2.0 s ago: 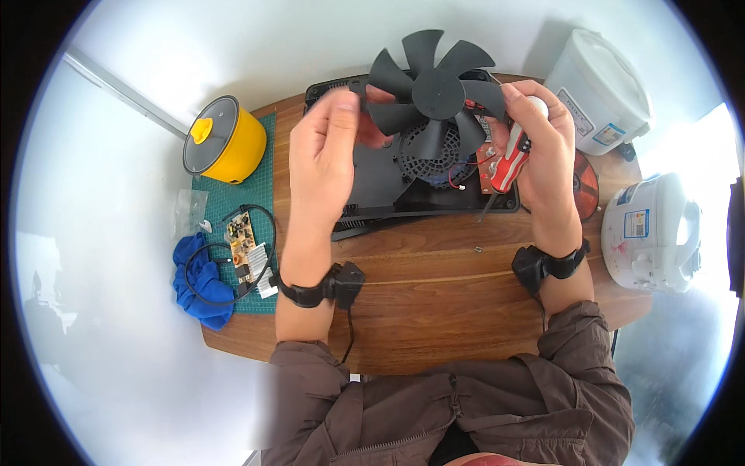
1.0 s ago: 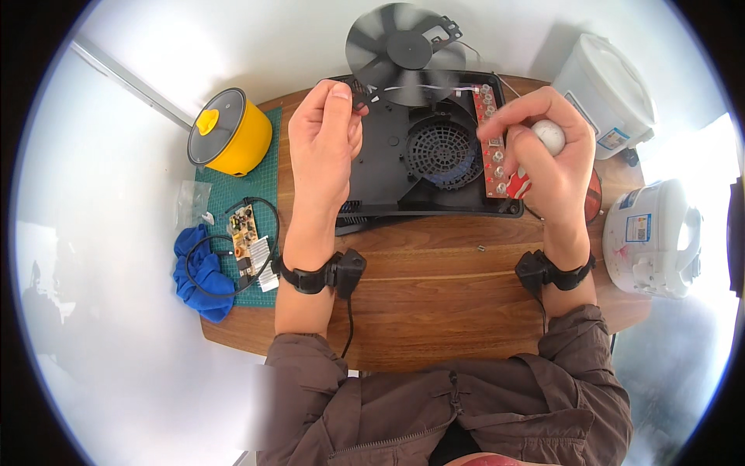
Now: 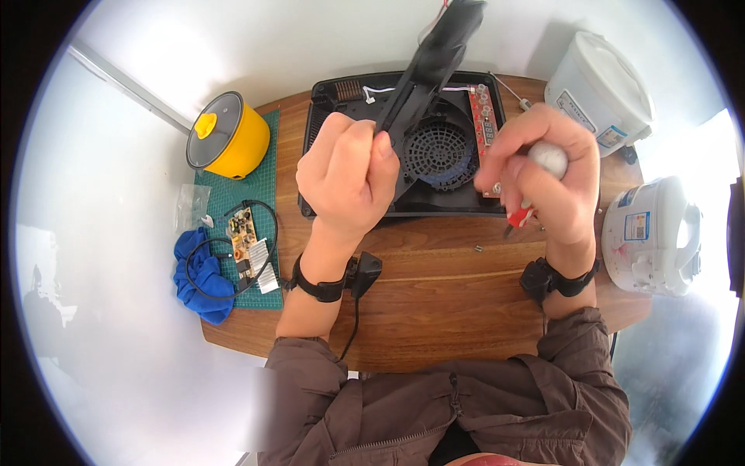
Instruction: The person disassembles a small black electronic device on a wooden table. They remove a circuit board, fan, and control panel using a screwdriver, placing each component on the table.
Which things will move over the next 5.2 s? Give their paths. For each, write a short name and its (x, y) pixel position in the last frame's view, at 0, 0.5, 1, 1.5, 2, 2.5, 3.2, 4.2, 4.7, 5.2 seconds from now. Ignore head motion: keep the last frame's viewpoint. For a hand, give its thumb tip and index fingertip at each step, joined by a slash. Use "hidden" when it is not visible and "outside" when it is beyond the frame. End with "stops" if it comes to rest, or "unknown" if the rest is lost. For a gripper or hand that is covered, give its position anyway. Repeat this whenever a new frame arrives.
black cooling fan: (433, 64) (473, 89) (480, 95) (456, 80) (438, 51) (413, 51) (299, 54) (107, 181) (203, 214) (229, 203)
stars-and-stripes screwdriver: (523, 210) (529, 181) (525, 177) (514, 180) (514, 170) (528, 176) (541, 178) (541, 176) (543, 180) (558, 173)
left hand: (386, 128)/(373, 127) (412, 155)/(404, 149) (415, 163)/(405, 157) (401, 159)/(385, 153) (364, 138)/(358, 140) (329, 109)/(342, 115) (241, 100)/(256, 110) (126, 218)/(140, 215) (212, 232)/(220, 229) (230, 220)/(242, 210)
right hand: (519, 160)/(495, 150) (541, 127)/(537, 52) (540, 126)/(549, 54) (526, 134)/(601, 58) (494, 156)/(476, 153) (497, 165)/(488, 171) (550, 122)/(528, 94) (549, 115)/(531, 92) (548, 118)/(529, 94) (589, 98)/(563, 71)

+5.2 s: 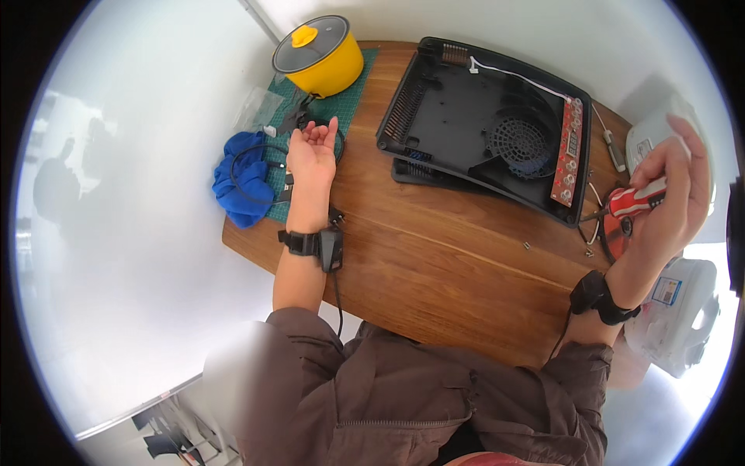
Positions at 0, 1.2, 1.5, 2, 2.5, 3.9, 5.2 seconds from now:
stars-and-stripes screwdriver: (631, 200) (611, 174) (611, 174) (627, 177) stops
left hand: (296, 130)/(311, 125) (493, 206)/(519, 163) (507, 196)/(517, 170) (514, 194)/(522, 166) stops
right hand: (676, 148)/(662, 116) (633, 116)/(631, 105) (633, 115)/(629, 107) (660, 125)/(654, 113) (655, 122)/(647, 109) (656, 124)/(647, 109) (663, 125)/(652, 109)

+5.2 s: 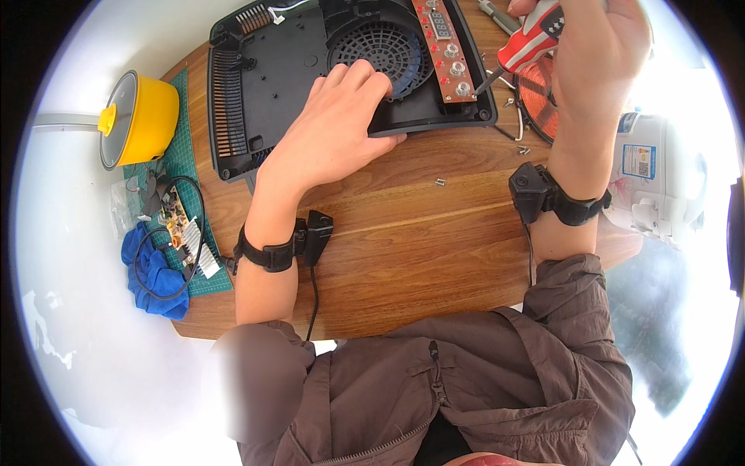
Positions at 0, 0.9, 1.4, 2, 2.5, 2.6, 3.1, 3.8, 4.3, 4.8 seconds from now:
stars-and-stripes screwdriver: (529, 42) (517, 39) (525, 57) (500, 37) (373, 231) (373, 231) (417, 249) (576, 36) (508, 39) (505, 39)

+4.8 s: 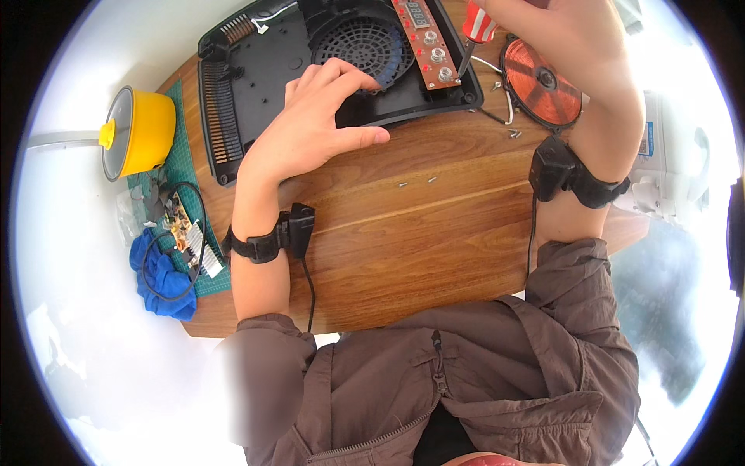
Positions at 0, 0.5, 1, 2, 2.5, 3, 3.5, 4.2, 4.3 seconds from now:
stars-and-stripes screwdriver: (478, 21) (481, 22) (493, 20) (523, 20) (510, 15) (512, 19) (507, 21) stops

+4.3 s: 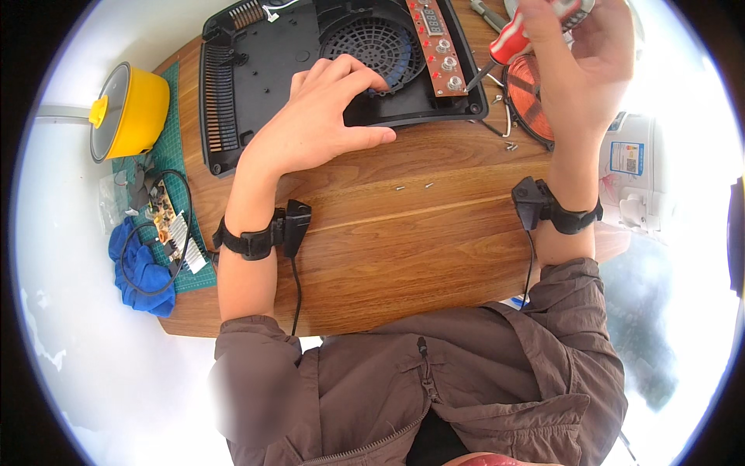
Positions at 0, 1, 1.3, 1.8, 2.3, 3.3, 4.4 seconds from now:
stars-and-stripes screwdriver: (516, 37) (522, 35) (512, 44) (527, 42) (551, 47) (564, 56) (550, 64)
small silver screw: (428, 185) (428, 185) (428, 185) (428, 185) (428, 185) (428, 185) (450, 176)

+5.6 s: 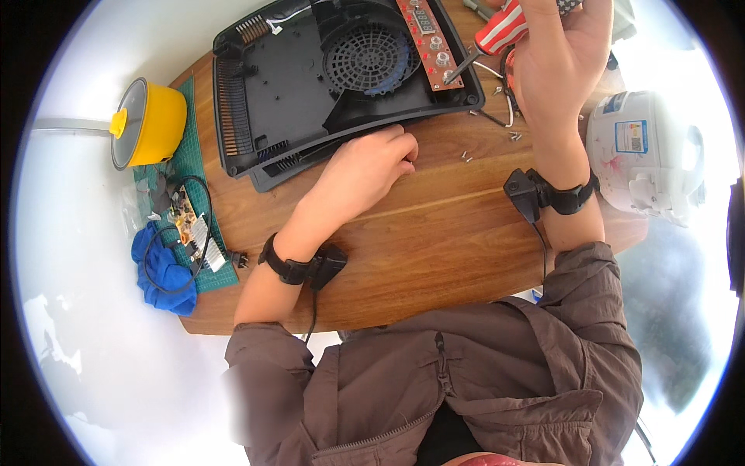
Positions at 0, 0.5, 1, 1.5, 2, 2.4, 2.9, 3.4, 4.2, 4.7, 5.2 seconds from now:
stars-and-stripes screwdriver: (503, 28) (491, 31) (484, 31) (461, 33) (447, 17) (454, 22) (456, 27) (462, 28) (467, 30) (471, 20) (475, 17)
left hand: (409, 169)/(405, 158) (412, 164)/(405, 154) (374, 110)/(354, 76) (392, 137)/(362, 75) (395, 137)/(363, 80) (393, 134)/(364, 81) (392, 132)/(364, 81) (389, 130)/(364, 80) stops

